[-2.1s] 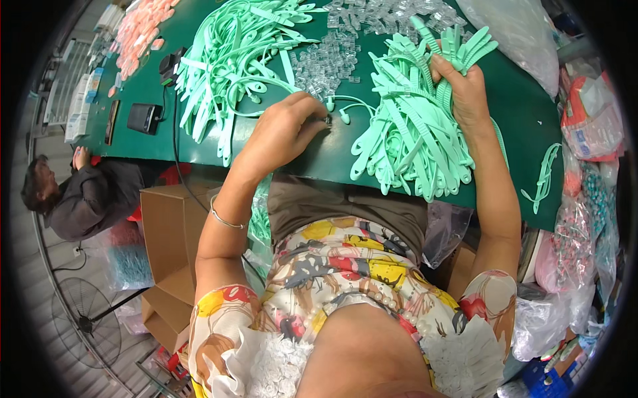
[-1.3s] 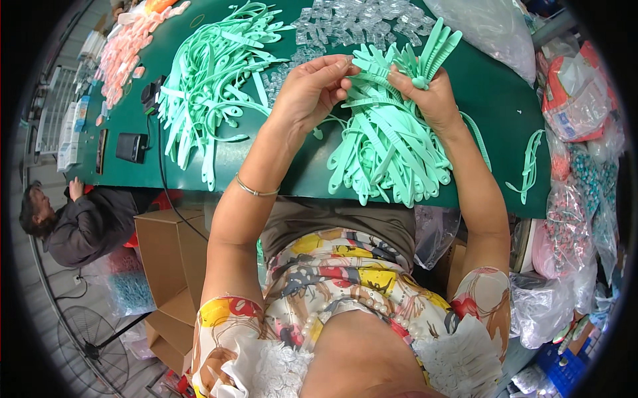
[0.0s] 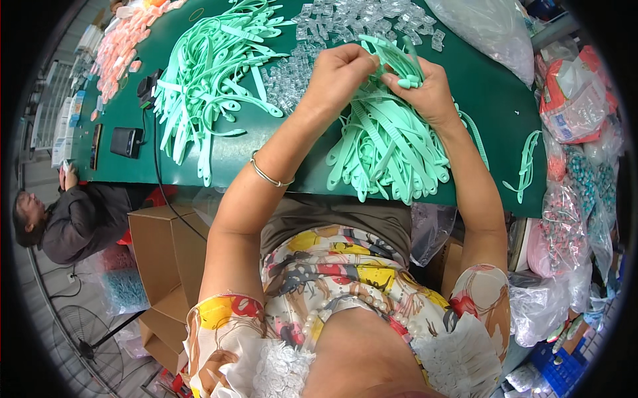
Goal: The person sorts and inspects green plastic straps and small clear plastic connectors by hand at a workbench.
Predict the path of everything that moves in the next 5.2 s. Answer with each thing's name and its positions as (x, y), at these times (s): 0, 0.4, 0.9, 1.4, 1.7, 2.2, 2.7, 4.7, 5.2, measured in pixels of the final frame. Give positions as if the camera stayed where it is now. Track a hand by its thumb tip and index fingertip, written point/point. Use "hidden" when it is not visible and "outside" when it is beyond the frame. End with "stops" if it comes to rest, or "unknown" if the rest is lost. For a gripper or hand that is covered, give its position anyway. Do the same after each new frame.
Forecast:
bunch of mint green plastic straps: (403, 66) (423, 60) (428, 60) (423, 60) (419, 63) (417, 65) (409, 67) stops
small clear plastic connector: hidden hidden (295, 125) (294, 121) (345, 78) (364, 66) (380, 71) hidden hidden
left hand: (376, 59)/(375, 70) (357, 49)/(355, 60) (316, 85)/(314, 77) (292, 125)/(287, 117) (345, 83)/(339, 75) (363, 70)/(358, 61) (378, 68)/(374, 79) (365, 66)/(363, 61) (371, 76)/(365, 65)
right hand: (383, 79)/(387, 69) (399, 66)/(391, 60) (406, 60)/(399, 57) (397, 64)/(392, 58) (391, 70)/(387, 69) (391, 71)/(390, 72) (383, 75)/(385, 69) (385, 80)/(387, 74) (382, 83)/(386, 78)

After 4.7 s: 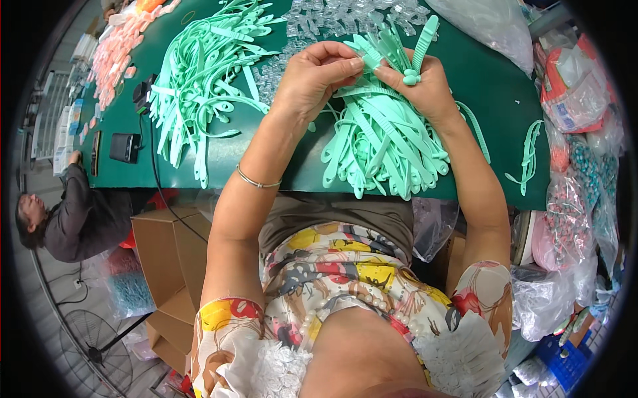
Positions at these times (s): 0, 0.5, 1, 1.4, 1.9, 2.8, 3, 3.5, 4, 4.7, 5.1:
bunch of mint green plastic straps: (406, 62) (402, 63) (399, 63) (395, 61) (390, 61) (408, 49) (404, 48) (405, 48) (405, 50) (400, 57) (399, 56)
small clear plastic connector: hidden hidden hidden hidden hidden hidden hidden (312, 81) (325, 64) (359, 60) (361, 61)
left hand: (357, 59)/(354, 54) (363, 69)/(357, 58) (364, 64)/(364, 65) (377, 63)/(373, 71) (373, 60)/(377, 64) (307, 64)/(303, 59) (299, 83)/(297, 73) (311, 85)/(305, 77) (321, 67)/(317, 64) (354, 58)/(349, 51) (356, 61)/(353, 50)
right hand: (378, 72)/(380, 66) (375, 76)/(379, 70) (375, 77)/(377, 71) (370, 76)/(375, 54) (371, 76)/(376, 66) (391, 54)/(382, 46) (389, 57)/(383, 54) (391, 56)/(387, 59) (386, 60)/(383, 57) (378, 69)/(381, 67) (379, 70)/(384, 69)

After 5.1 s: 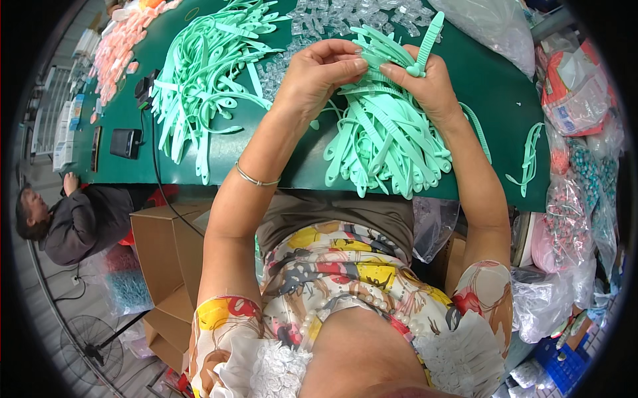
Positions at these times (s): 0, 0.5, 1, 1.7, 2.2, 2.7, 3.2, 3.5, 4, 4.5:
bunch of mint green plastic straps: (404, 57) (398, 57) (397, 55) (412, 46) (410, 46) (406, 53) (402, 56) (401, 56) (398, 56) (405, 48)
small clear plastic connector: (366, 61) (380, 64) (371, 62) hidden hidden hidden hidden hidden hidden hidden
small clear plastic connector: hidden hidden hidden hidden (321, 74) (352, 57) (362, 57) (375, 59) (374, 61) (370, 62)
left hand: (361, 61)/(357, 49) (377, 62)/(375, 69) (356, 44)/(356, 56) (309, 79)/(307, 68) (316, 78)/(319, 66) (351, 59)/(352, 61) (360, 55)/(360, 57) (372, 57)/(369, 64) (362, 46)/(362, 62) (351, 60)/(350, 68)
right hand: (383, 70)/(388, 69) (377, 70)/(381, 60) (382, 67)/(384, 62) (397, 54)/(389, 52) (395, 53)/(392, 52) (388, 59)/(388, 60) (382, 67)/(386, 67) (377, 66)/(379, 59) (384, 68)/(386, 62) (391, 53)/(386, 55)

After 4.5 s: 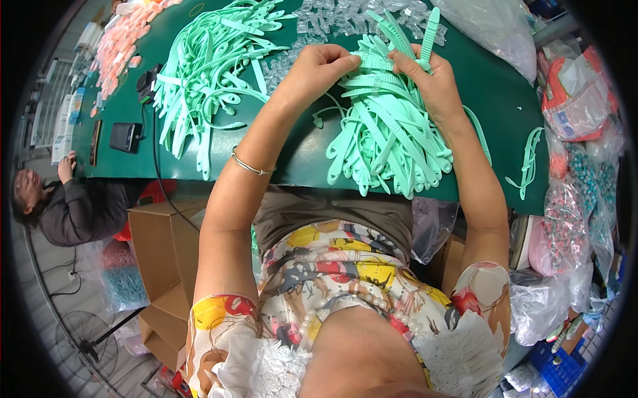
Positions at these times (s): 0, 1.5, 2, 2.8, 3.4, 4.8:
small clear plastic connector: hidden (344, 57) (369, 45) (379, 50) (386, 53) (386, 65)
left hand: (358, 59)/(356, 68) (343, 60)/(339, 54) (365, 50)/(367, 36) (367, 54)/(379, 43) (383, 50)/(378, 61) (386, 60)/(384, 64)

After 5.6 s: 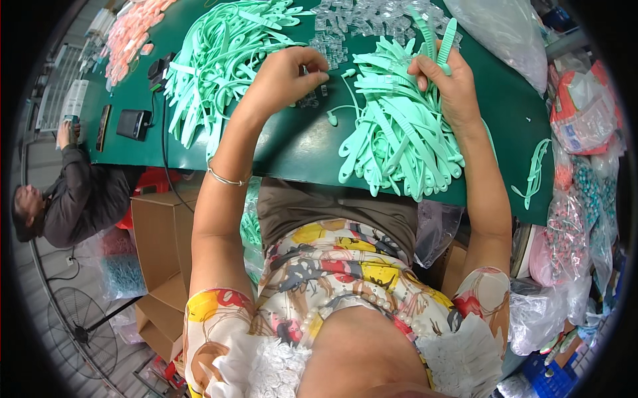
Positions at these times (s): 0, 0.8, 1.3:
small clear plastic connector: (325, 73) (379, 60) (390, 60)
left hand: (324, 75)/(323, 69) (373, 68)/(371, 53) (384, 68)/(385, 52)
right hand: (420, 58)/(417, 53) (420, 68)/(418, 53) (412, 72)/(414, 55)

